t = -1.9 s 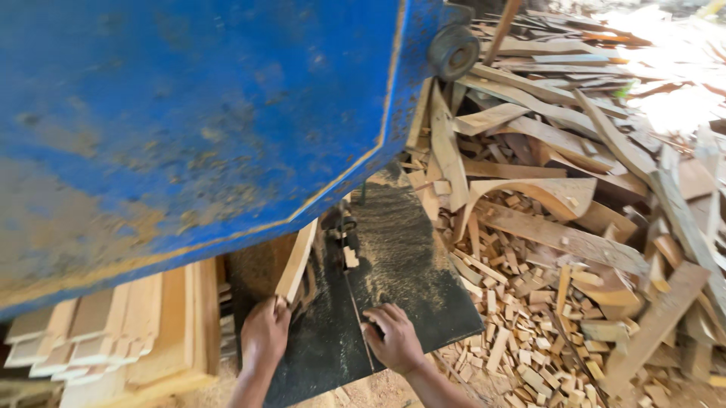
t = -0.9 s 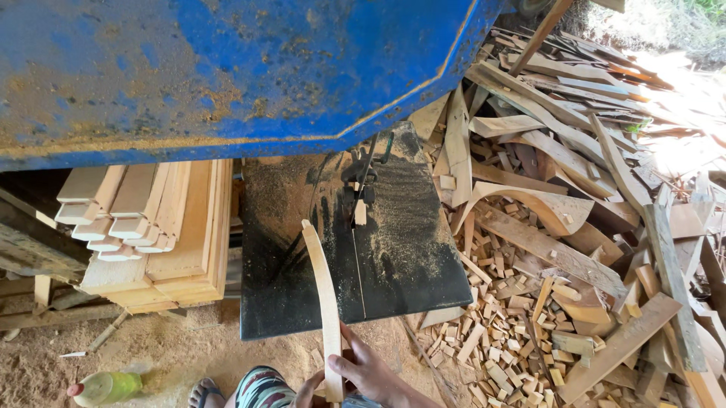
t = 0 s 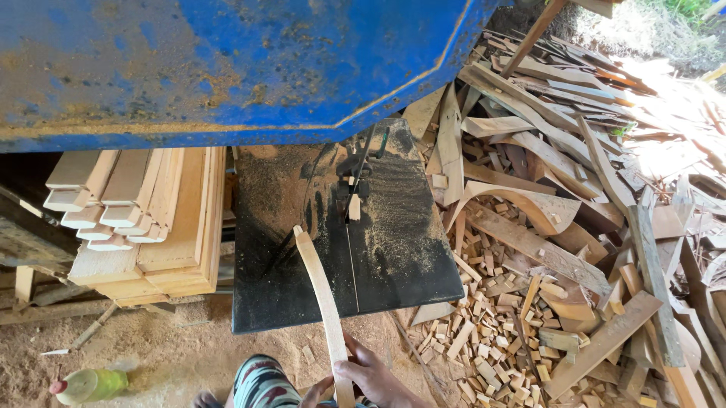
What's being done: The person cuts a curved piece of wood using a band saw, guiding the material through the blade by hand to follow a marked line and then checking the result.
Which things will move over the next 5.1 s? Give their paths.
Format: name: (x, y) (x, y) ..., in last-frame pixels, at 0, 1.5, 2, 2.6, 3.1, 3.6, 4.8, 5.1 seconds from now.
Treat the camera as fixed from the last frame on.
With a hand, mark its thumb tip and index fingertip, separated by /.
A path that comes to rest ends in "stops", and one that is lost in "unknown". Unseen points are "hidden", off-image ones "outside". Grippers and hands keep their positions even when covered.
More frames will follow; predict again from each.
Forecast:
curved wooden slat with tenon ends: (328, 312) outside outside (338, 393) (329, 399) (243, 380) hidden hidden
left hand: (340, 380)/(325, 363) (290, 392)/(275, 378) (283, 393)/(262, 376) (261, 394)/(260, 362) outside/(212, 391) (149, 393)/(158, 377) (147, 397)/(117, 394) (190, 212)/(121, 177)

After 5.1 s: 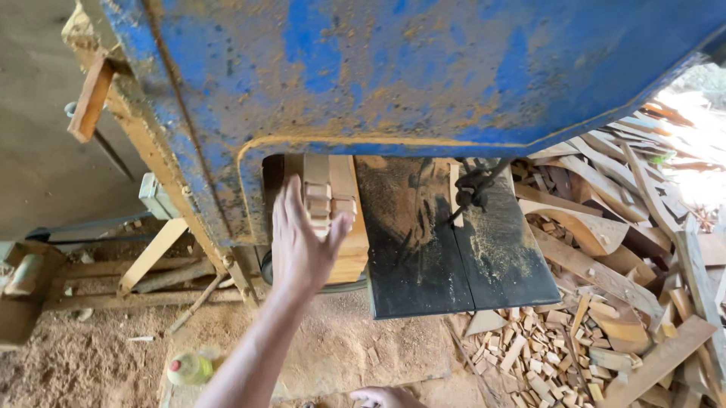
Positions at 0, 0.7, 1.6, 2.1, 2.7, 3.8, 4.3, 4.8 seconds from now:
wooden slat with tenon ends: (316, 169) (345, 232) (423, 313) (433, 291) (435, 286) stops
left hand: (343, 220)/(287, 184) (322, 305)/(302, 263) (419, 315)/(402, 262) (428, 293)/(409, 246) (428, 288)/(410, 242) stops
right hand: outside/(357, 395) (375, 374)/(365, 360) (444, 363)/(441, 344) (446, 374)/(459, 331) (453, 363)/(461, 325) (456, 358)/(462, 321) stops

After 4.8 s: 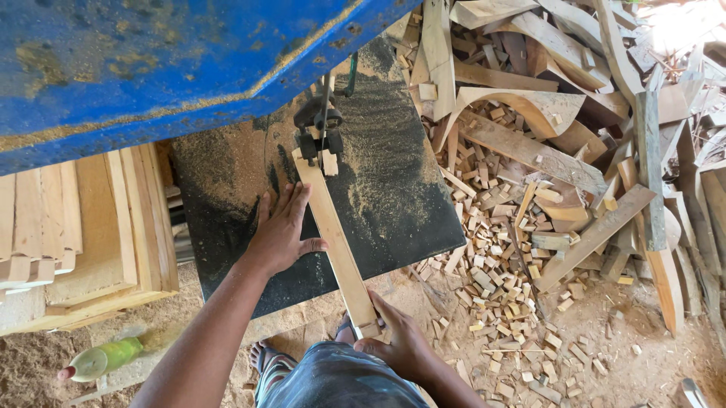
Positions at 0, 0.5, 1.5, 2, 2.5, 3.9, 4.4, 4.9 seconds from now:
wooden slat with tenon ends: (335, 246) (336, 245) (331, 245) (330, 245) (329, 244) (326, 237) stops
left hand: (327, 250)/(305, 184) (325, 248)/(305, 182) (320, 247)/(306, 180) (318, 246)/(306, 179) (318, 243)/(305, 178) (316, 237)/(302, 172) stops
right hand: (353, 346)/(371, 287) (350, 348)/(371, 287) (340, 352)/(364, 287) (337, 352)/(362, 287) (335, 352)/(358, 287) (333, 346)/(355, 281) (333, 342)/(352, 279) (331, 341)/(351, 278)

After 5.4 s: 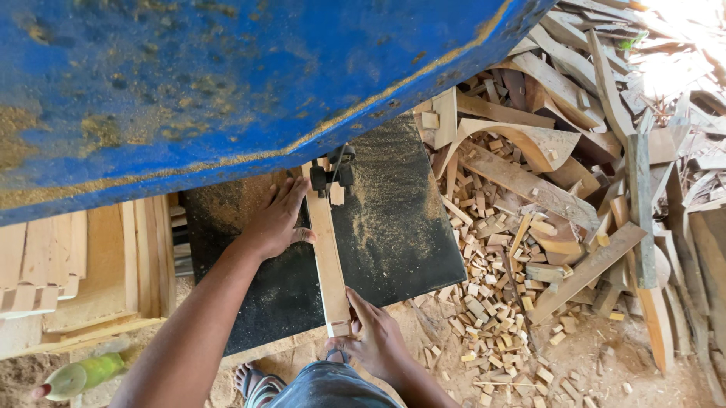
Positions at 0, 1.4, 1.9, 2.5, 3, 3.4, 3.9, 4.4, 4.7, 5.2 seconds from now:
wooden slat with tenon ends: (326, 245) (326, 240) (325, 239) (324, 237) (323, 231) (320, 227) (320, 225) (320, 223) stops
left hand: (314, 241)/(305, 180) (314, 235)/(304, 172) (315, 233)/(304, 170) (332, 292)/(313, 241) (326, 326)/(315, 241) (329, 333)/(312, 239) (333, 328)/(310, 236) (331, 325)/(309, 233) stops
right hand: (327, 347)/(350, 285) (328, 338)/(350, 278) (327, 336)/(349, 276) (323, 334)/(349, 276) (326, 329)/(350, 270) (330, 324)/(347, 267) (330, 321)/(347, 265) (330, 316)/(345, 262) stops

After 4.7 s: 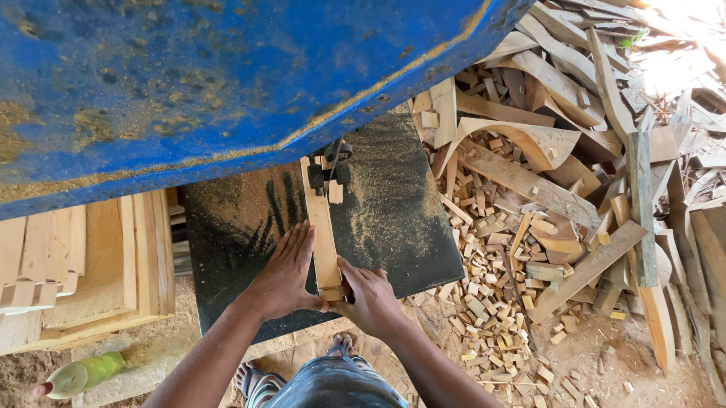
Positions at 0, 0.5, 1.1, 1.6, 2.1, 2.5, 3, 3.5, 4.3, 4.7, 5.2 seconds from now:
wooden slat with tenon ends: (320, 216) (320, 214) (316, 213) (317, 212) (317, 211) (317, 212) (318, 210) (315, 209) (317, 203) stops
left hand: (331, 318)/(309, 225) (330, 315)/(309, 223) (326, 311)/(306, 220) (326, 309)/(305, 220) (323, 308)/(305, 218) (323, 305)/(304, 216) (323, 302)/(306, 213) (322, 297)/(304, 210) (323, 291)/(304, 206) (323, 287)/(305, 203) (322, 285)/(304, 200)
right hand: (326, 310)/(345, 256) (330, 308)/(344, 254) (323, 305)/(341, 250) (322, 304)/(339, 250) (320, 303)/(339, 249) (318, 300)/(339, 248) (318, 298)/(339, 245) (329, 292)/(336, 257) (329, 282)/(337, 253) (330, 279)/(338, 252) (330, 276)/(338, 253)

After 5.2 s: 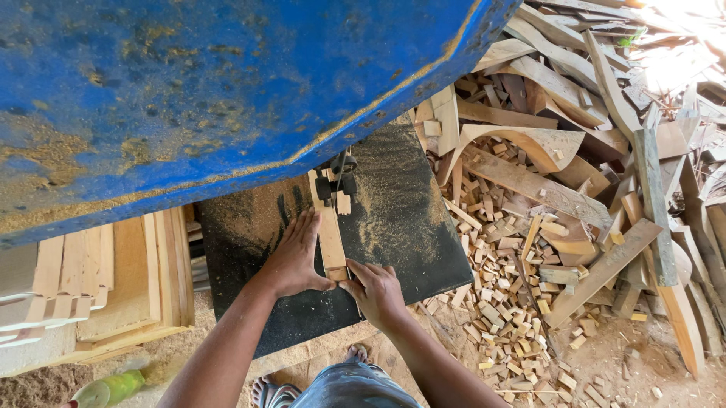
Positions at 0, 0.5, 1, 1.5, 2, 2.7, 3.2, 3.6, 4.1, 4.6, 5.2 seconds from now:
left hand: (336, 292)/(314, 211) (336, 290)/(313, 210) (335, 289)/(314, 209) (331, 287)/(314, 207) (329, 285)/(313, 206) (327, 281)/(311, 204) (325, 279)/(310, 202) (326, 277)/(310, 201) (326, 274)/(311, 199) (326, 271)/(309, 195) (326, 270)/(308, 192)
right hand: (343, 283)/(349, 260) (344, 281)/(349, 259) (343, 280)/(348, 258) (349, 290)/(353, 268) (349, 294)/(351, 274) (346, 296)/(349, 276) stops

